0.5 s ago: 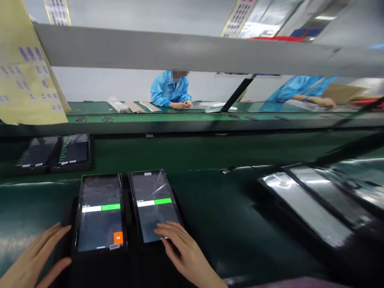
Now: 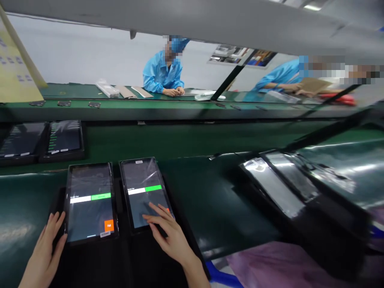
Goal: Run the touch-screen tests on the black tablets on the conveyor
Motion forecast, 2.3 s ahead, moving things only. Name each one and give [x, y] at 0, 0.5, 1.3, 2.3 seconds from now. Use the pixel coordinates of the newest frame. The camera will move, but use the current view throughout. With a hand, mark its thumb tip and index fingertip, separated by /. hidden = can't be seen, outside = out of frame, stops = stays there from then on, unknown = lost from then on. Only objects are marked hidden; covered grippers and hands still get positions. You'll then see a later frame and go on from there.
left hand: [63, 237]/[60, 214] [65, 238]/[65, 218] stops
right hand: [153, 223]/[146, 222] [152, 228]/[144, 225] [151, 229]/[143, 226] [146, 235]/[138, 233]

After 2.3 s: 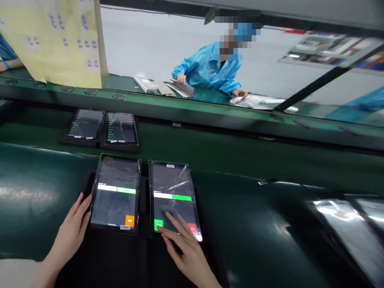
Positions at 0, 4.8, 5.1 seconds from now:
black tablet with two bottom labels: [121, 129] [132, 220] [143, 233]
black tablet with two bottom labels: [85, 125] [67, 219] [76, 226]
black foam tray: [103, 130] [101, 222] [109, 232]
right hand: [167, 238]/[158, 233] [154, 214]/[159, 202] [160, 228]/[171, 211]

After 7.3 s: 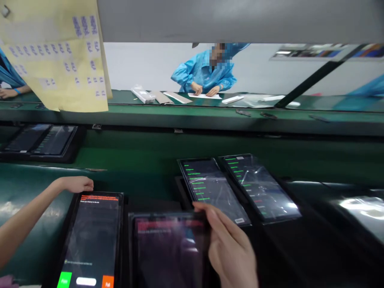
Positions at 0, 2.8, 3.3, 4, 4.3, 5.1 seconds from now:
black tablet with two bottom labels: [171, 260] [165, 249] [168, 251] stops
right hand: [209, 214]/[194, 210] [182, 228]/[175, 211] [173, 199]/[170, 189] [171, 216]/[177, 196] [169, 215]/[175, 196] [105, 215]/[102, 190]

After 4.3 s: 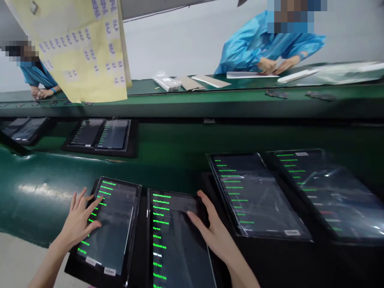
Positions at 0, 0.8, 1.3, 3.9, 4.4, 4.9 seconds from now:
left hand: [99, 223]/[100, 196] [90, 276]/[71, 241] [95, 276]/[76, 240] [72, 229]/[82, 208] unknown
right hand: [191, 210]/[200, 191] [123, 201]/[121, 178] [167, 223]/[170, 185] [233, 267]/[234, 240] [231, 256]/[229, 230] [234, 252]/[228, 230]

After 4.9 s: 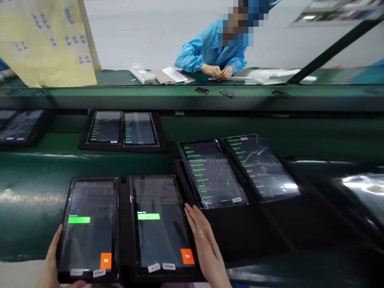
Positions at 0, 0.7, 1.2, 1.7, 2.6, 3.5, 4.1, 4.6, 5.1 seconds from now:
left hand: [82, 269]/[57, 233] [81, 267]/[58, 231] [80, 267]/[59, 230] [86, 252]/[78, 219] [104, 257]/[97, 245] unknown
right hand: [199, 227]/[194, 209] [198, 229]/[193, 210] [189, 230]/[191, 208] [181, 232]/[176, 213] [179, 232]/[175, 212] [162, 236]/[158, 214] [156, 236]/[152, 215] [168, 237]/[163, 227] [180, 240]/[176, 239]

